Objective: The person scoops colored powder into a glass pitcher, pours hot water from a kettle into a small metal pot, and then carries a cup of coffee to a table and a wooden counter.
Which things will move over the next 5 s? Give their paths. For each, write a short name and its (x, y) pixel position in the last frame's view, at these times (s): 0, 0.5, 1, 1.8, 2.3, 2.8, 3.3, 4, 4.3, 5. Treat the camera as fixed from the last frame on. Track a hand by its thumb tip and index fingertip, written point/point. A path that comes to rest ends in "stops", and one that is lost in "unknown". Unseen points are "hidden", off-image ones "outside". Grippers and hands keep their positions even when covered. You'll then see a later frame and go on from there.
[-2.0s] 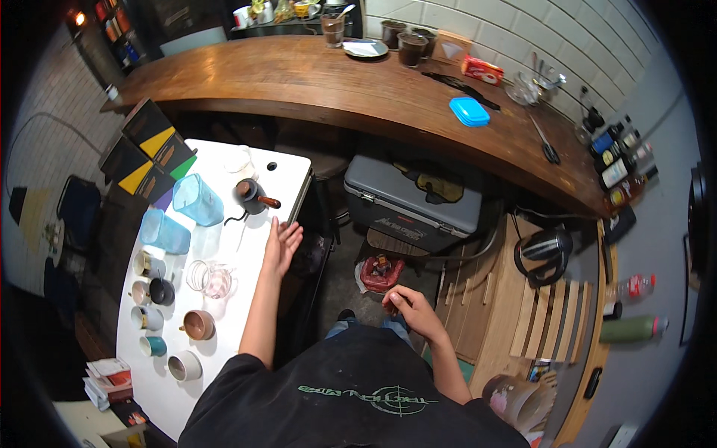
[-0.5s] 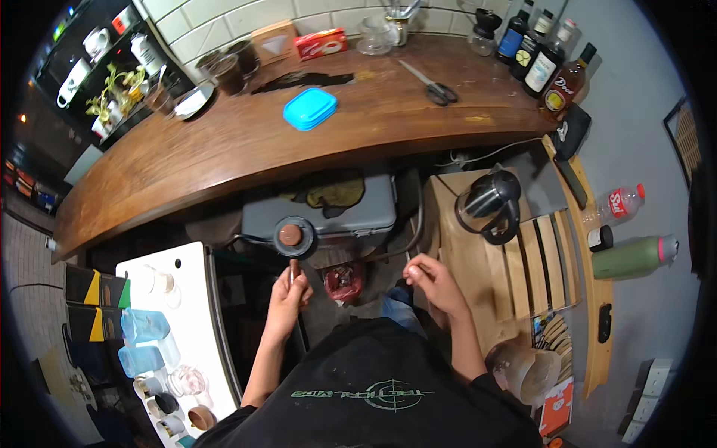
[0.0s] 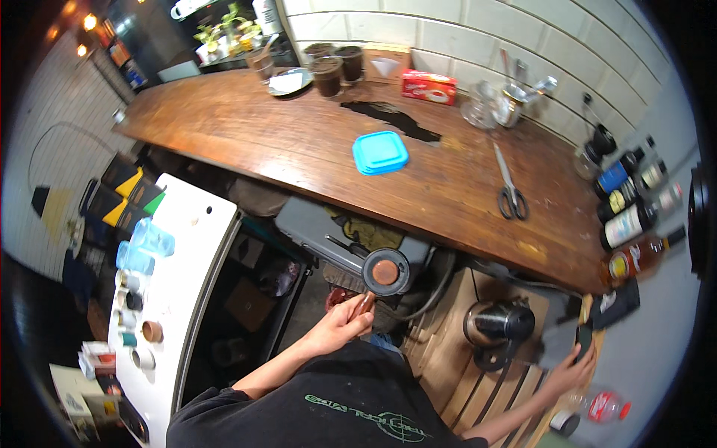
small black gooseneck pot with wooden handle: (387, 274) (387, 263) (424, 278) (478, 293) (471, 302) (459, 305) (451, 297) (433, 295) (423, 289) (434, 296)
round black lid with wooden knob: (385, 272) (386, 262) (421, 278) (542, 269) (550, 252) stops
steel and black electric kettle: (499, 327) (499, 327) (499, 327) (499, 327) (499, 327) (499, 327) (499, 327) (502, 321) (505, 326) (506, 366)
left hand: (374, 314)/(369, 318) (377, 304)/(373, 310) (401, 315)/(399, 315) (448, 320)/(446, 320) (446, 319)/(441, 328) (434, 324)/(431, 330) (426, 315)/(418, 322) (408, 312)/(401, 319) (398, 305)/(393, 314) (405, 309)/(402, 313)
right hand: (584, 347)/(595, 340) (578, 361)/(589, 346) (551, 325)/(544, 315) (536, 279)/(549, 265) (548, 255)/(557, 245) (555, 256)/(565, 246) (523, 377)/(520, 369) (514, 359)/(491, 357) (521, 368)/(497, 364) (531, 434)/(511, 428)

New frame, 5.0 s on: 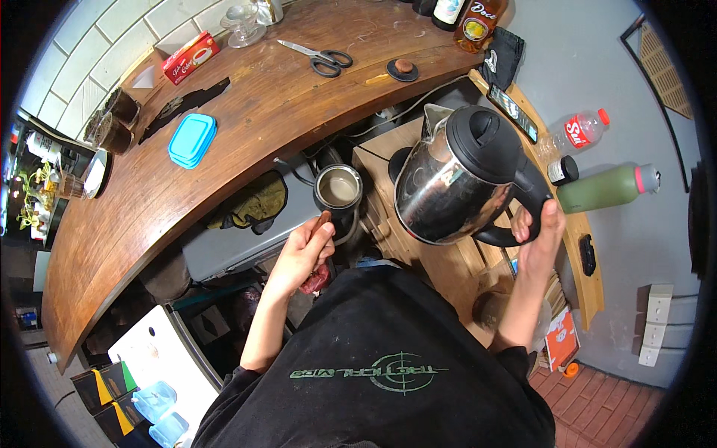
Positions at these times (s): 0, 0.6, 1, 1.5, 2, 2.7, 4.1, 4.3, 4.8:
small black gooseneck pot with wooden handle: (338, 189) (363, 223) (358, 233) (353, 238) (355, 243) (351, 246) (343, 247) (343, 246) (332, 246)
steel and black electric kettle: (462, 176) (414, 273) (352, 306) (335, 296) (329, 304) (307, 298) (305, 293) (304, 291) (294, 287)
left hand: (332, 225)/(336, 231) (349, 258)/(348, 259) (349, 267)/(345, 268) (345, 271)/(344, 267) (349, 275)/(347, 266) (344, 277)/(344, 272) (338, 281)/(340, 267) (338, 280)/(341, 270) (326, 281)/(328, 273)
right hand: (553, 203)/(529, 217) (514, 257)/(524, 250) (477, 262)/(497, 247) (458, 263)/(487, 238) (445, 280)/(478, 233) (422, 275)/(460, 225) (400, 270)/(449, 225) (400, 272)/(457, 235) (376, 261)/(435, 217)

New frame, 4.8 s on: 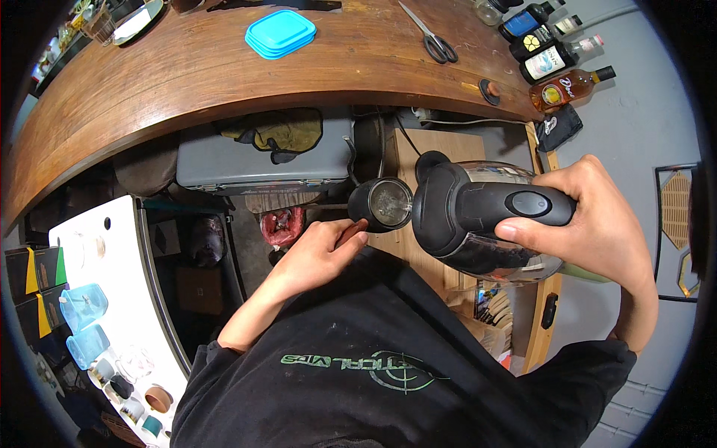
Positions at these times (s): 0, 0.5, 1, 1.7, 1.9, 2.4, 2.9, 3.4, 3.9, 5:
small black gooseneck pot with wooden handle: (381, 205) (360, 197) (360, 179) (369, 162) (369, 160) (380, 148) (387, 144) (368, 145) (360, 150) (242, 259)
round black lid with wooden knob: (490, 91) (490, 91) (490, 91) (490, 91) (490, 91) (490, 91) (490, 91) (488, 93) (491, 86) (235, 266)
steel and black electric kettle: (482, 220) (461, 205) (490, 179) (473, 165) (466, 164) (463, 165) stops
left hand: (366, 235)/(359, 229) (341, 230)/(337, 235) (332, 220)/(332, 232) (343, 201)/(338, 214) (343, 200)/(339, 214) (352, 185)/(345, 204) (360, 180)/(351, 197) (344, 185)/(342, 200) (341, 195)/(342, 213) (267, 284)/(275, 271)
right hand: (504, 228)/(537, 216) (540, 204)/(525, 203) (564, 188)/(542, 197) (504, 185)/(482, 196) (496, 182)/(476, 194) (486, 192)/(466, 202) (504, 197)/(502, 199) (486, 90)/(490, 85) (490, 83)/(495, 78) (261, 267)/(243, 257)

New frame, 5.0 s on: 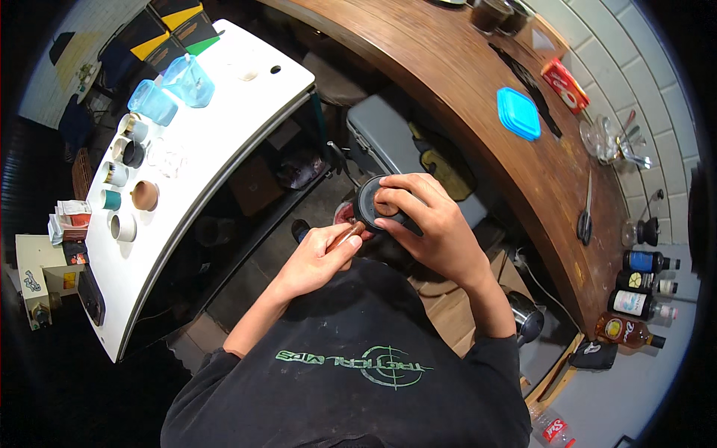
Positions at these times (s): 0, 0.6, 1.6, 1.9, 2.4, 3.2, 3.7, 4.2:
small black gooseneck pot with wooden handle: (381, 205) (243, 126) (226, 111) (225, 109) (224, 102) stops
round black lid with wooden knob: (382, 203) (249, 124) (224, 108) (222, 105) (220, 96) stops
long metal spoon: hidden hidden (181, 74) (181, 74) (181, 74) (181, 74) (176, 72) (165, 72)
left hand: (361, 239)/(368, 238) (243, 161)/(242, 175) (236, 137)/(239, 153) (236, 134)/(242, 147) (239, 121)/(246, 134) (196, 186)/(162, 185) (198, 173)/(164, 169) (200, 166)/(165, 157)
right hand: (384, 225)/(386, 205) (279, 123)/(279, 117) (261, 114)/(262, 116) (262, 106)/(263, 108) (270, 106)/(271, 109) (211, 76)/(213, 66) (195, 66)/(195, 61) (185, 71)/(181, 67)

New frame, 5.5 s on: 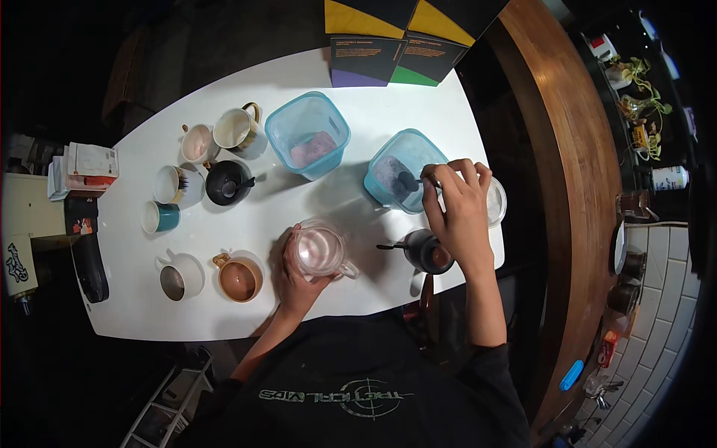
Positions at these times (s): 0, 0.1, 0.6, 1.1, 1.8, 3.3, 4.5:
long metal spoon: (419, 181) (419, 177) (421, 171) (416, 167) (439, 173) (434, 210) (453, 182)
right hand: (426, 185)/(427, 175) (427, 181)/(427, 173) (436, 172)/(436, 164) (424, 173)/(425, 165) (462, 164)/(458, 163) (505, 198)/(494, 196) (484, 184)/(484, 175)

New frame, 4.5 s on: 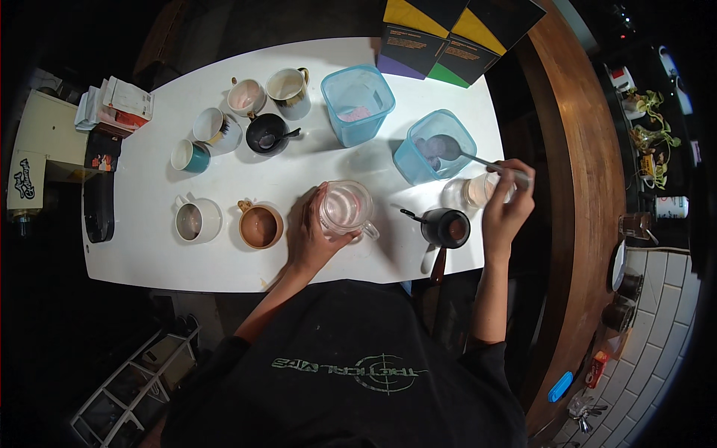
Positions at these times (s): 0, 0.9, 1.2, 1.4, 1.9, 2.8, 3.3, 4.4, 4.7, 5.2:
long metal spoon: (477, 160) (358, 98) (360, 99) (362, 99) (367, 90) (402, 81) (419, 114) (392, 87) (360, 95) (363, 100)
right hand: (502, 171)/(502, 164) (373, 94)/(362, 89) (369, 95)/(362, 88) (372, 93)/(365, 88) (378, 75)/(375, 76) (435, 51)/(427, 59) (466, 78)/(456, 88) (422, 88)/(415, 82) (377, 94)/(373, 87) (376, 100)/(373, 95)

